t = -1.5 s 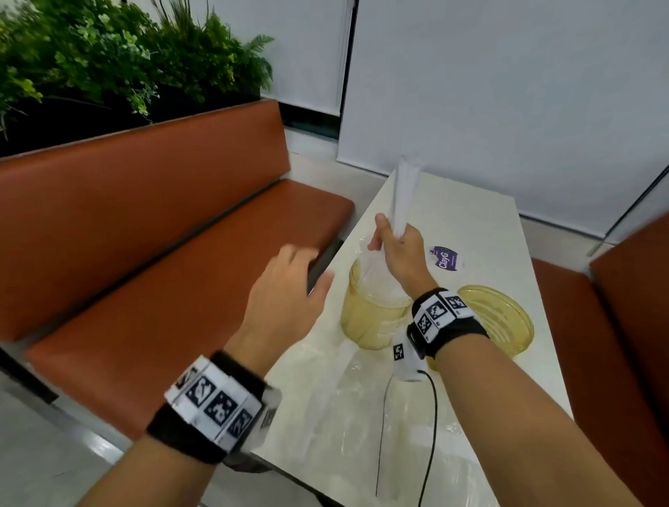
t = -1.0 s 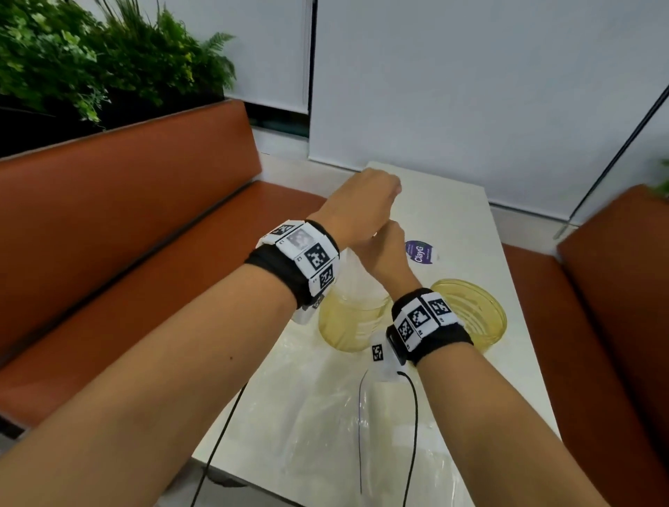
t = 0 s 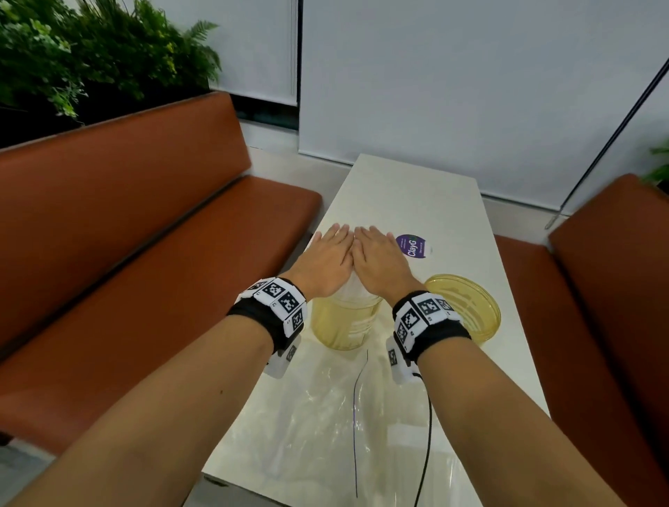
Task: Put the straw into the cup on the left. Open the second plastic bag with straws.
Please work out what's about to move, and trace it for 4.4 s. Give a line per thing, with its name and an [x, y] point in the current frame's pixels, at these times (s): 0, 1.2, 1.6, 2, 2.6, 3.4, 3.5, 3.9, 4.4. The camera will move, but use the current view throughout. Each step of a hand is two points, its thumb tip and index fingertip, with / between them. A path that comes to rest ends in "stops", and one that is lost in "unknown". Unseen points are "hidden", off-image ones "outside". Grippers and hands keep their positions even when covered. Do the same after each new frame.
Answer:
clear zip bag of straws: [416, 444] [416, 444] [502, 379] [408, 282] [383, 273] [352, 389] [351, 393] [368, 394] [376, 415]
left hand: [349, 251]/[351, 232] [358, 438]/[363, 405] [385, 401]/[392, 377] [394, 336]/[371, 279] [328, 379]/[330, 348] [387, 335]/[374, 345] [388, 342]/[376, 348] [387, 334]/[385, 348] [380, 343]/[378, 360]
right hand: [359, 240]/[356, 235] [453, 413]/[522, 408] [484, 370]/[526, 290] [373, 338]/[380, 237] [512, 224]/[489, 234] [395, 294]/[392, 319] [389, 303]/[393, 313] [396, 322]/[409, 365] [407, 335]/[415, 360]

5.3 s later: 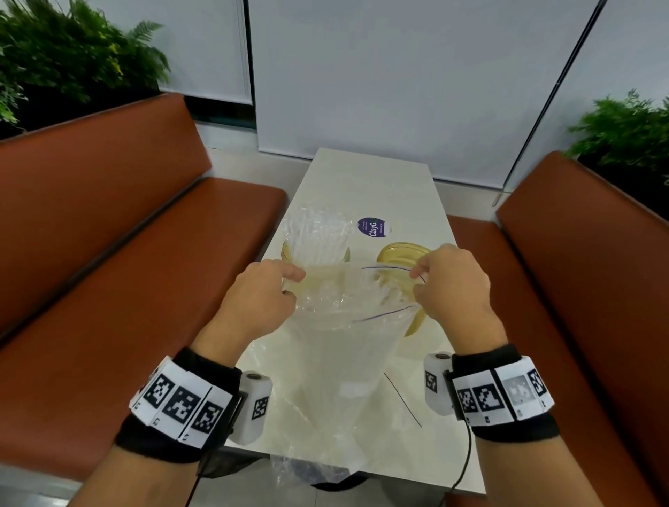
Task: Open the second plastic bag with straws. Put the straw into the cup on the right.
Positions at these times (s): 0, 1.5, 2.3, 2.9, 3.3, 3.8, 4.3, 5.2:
clear zip bag of straws: [345, 350] [335, 354] [335, 344] [338, 343] [337, 347] [327, 358] [328, 350] [324, 357]
bunch of clear straws: hidden [291, 265] [475, 75] [415, 250] [393, 261] stops
bunch of clear straws: hidden hidden hidden hidden hidden [291, 316] [294, 281] [282, 233]
left hand: [284, 292]/[305, 270] [326, 282]/[320, 270] [311, 302]/[297, 280] [308, 295]/[294, 271] [268, 272]/[290, 268] [259, 283]/[282, 266] [309, 299]/[292, 270] [314, 290]/[295, 285]
right hand: [424, 282]/[409, 276] [264, 267]/[285, 212] outside/[464, 21] [397, 223]/[410, 236] [398, 191]/[415, 177] [277, 321]/[284, 300] [279, 247]/[281, 250] [256, 220]/[258, 228]

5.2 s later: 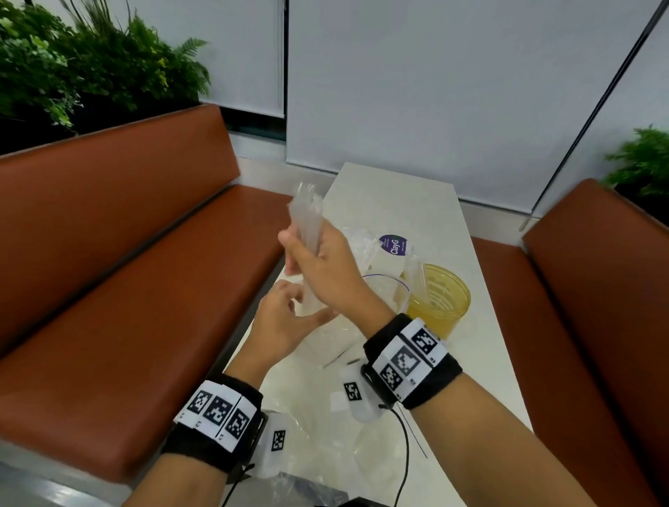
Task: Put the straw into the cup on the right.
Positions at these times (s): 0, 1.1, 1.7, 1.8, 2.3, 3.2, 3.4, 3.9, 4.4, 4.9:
clear zip bag of straws: [340, 376] [351, 365] [339, 379] [338, 380] [346, 371] [339, 374] [339, 374] [349, 357] [352, 355] [357, 356]
bunch of clear straws: hidden hidden hidden [306, 340] [325, 299] [303, 265] [317, 254] [523, 127] [555, 171] [484, 212]
left hand: [335, 307]/[316, 300] [290, 296]/[318, 279] [291, 295]/[310, 278] [289, 296]/[309, 276] [330, 308]/[317, 280] [328, 304]/[323, 283] [344, 308]/[326, 285] [332, 307]/[321, 289] [330, 303]/[321, 288] [337, 300]/[330, 288]
right hand: [284, 234]/[286, 242] [418, 250]/[458, 226] [297, 360]/[294, 318] [294, 356]/[294, 323] [316, 277]/[318, 273] [280, 274]/[289, 276] [290, 234]/[296, 243] [518, 73]/[520, 93] [588, 115]/[587, 130] [484, 171]/[486, 178]

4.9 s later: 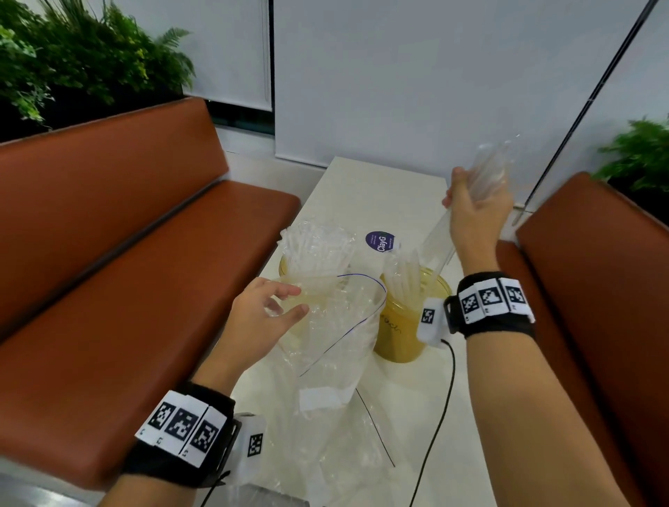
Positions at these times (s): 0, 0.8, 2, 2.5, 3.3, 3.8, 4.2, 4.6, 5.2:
clear zip bag of straws: [327, 364] [332, 368] [309, 386] [314, 385] [319, 363] [322, 364] [321, 362] [323, 362] [326, 380]
bunch of clear straws: hidden hidden [276, 341] [279, 336] [465, 164] [437, 239] [418, 280] hidden hidden
left hand: [307, 304]/[301, 291] [303, 304]/[302, 293] [264, 299]/[280, 272] [263, 290]/[284, 273] [274, 299]/[290, 277] [273, 301]/[291, 277] [276, 298]/[291, 277] [277, 298]/[292, 277] [273, 314]/[305, 279]
right hand: [461, 166]/[466, 173] [408, 235]/[443, 215] [262, 360]/[258, 332] [259, 348]/[261, 336] [468, 115]/[474, 127] [446, 207]/[448, 220] [414, 261]/[429, 264] [403, 225]/[410, 222] [313, 350]/[288, 341]

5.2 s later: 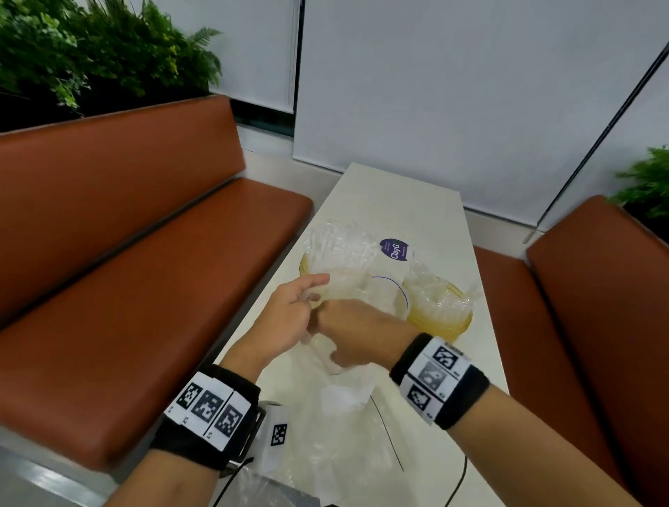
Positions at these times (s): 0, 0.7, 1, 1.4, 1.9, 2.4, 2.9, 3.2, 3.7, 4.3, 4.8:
clear zip bag of straws: [345, 378] [349, 379] [346, 387] [344, 387] [345, 385] [340, 393] [343, 378] [348, 376] [352, 372] [354, 367] [358, 368]
bunch of clear straws: hidden hidden [328, 329] [323, 313] [332, 289] [349, 269] [513, 188] [463, 258] hidden hidden hidden
left hand: [297, 310]/[329, 278] [308, 319]/[327, 287] [359, 353]/[341, 301] [351, 326]/[341, 325] [350, 320]/[342, 310] [367, 336]/[349, 307] [344, 328]/[344, 307] [341, 323]/[352, 304] [343, 318]/[362, 297] [338, 311]/[368, 290] [338, 311]/[370, 287]
right hand: [333, 349]/[308, 338] [353, 339]/[351, 329] [339, 325]/[341, 307] [313, 307]/[311, 284] [311, 243]/[323, 221] [326, 245]/[331, 240] [512, 140]/[518, 142] [451, 227]/[456, 225] [449, 234]/[470, 196] [427, 256]/[423, 237] [418, 246]/[425, 264]

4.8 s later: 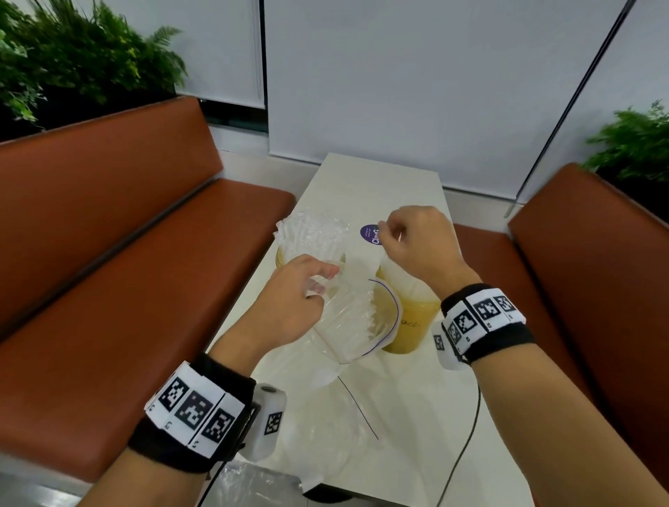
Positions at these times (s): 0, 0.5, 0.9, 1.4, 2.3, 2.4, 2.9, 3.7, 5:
clear zip bag of straws: [332, 350] [319, 364] [327, 367] [344, 368] stops
bunch of clear straws: hidden hidden hidden [346, 305] [416, 174] [483, 118] [438, 217] hidden hidden
left hand: [309, 297]/[339, 270] [311, 309]/[340, 279] [321, 312]/[342, 279] [368, 320]/[344, 292] [367, 314]/[345, 289] [361, 315]/[346, 289] [357, 309]/[348, 291] [359, 303]/[351, 288] [338, 312]/[361, 292]
right hand: [384, 225]/[393, 243] [337, 330]/[329, 323] [358, 337]/[351, 326] [370, 294]/[360, 283] [411, 109]/[408, 118] [478, 57]/[472, 71] [427, 192]/[429, 191] [414, 218]/[411, 226] [431, 227]/[426, 239]

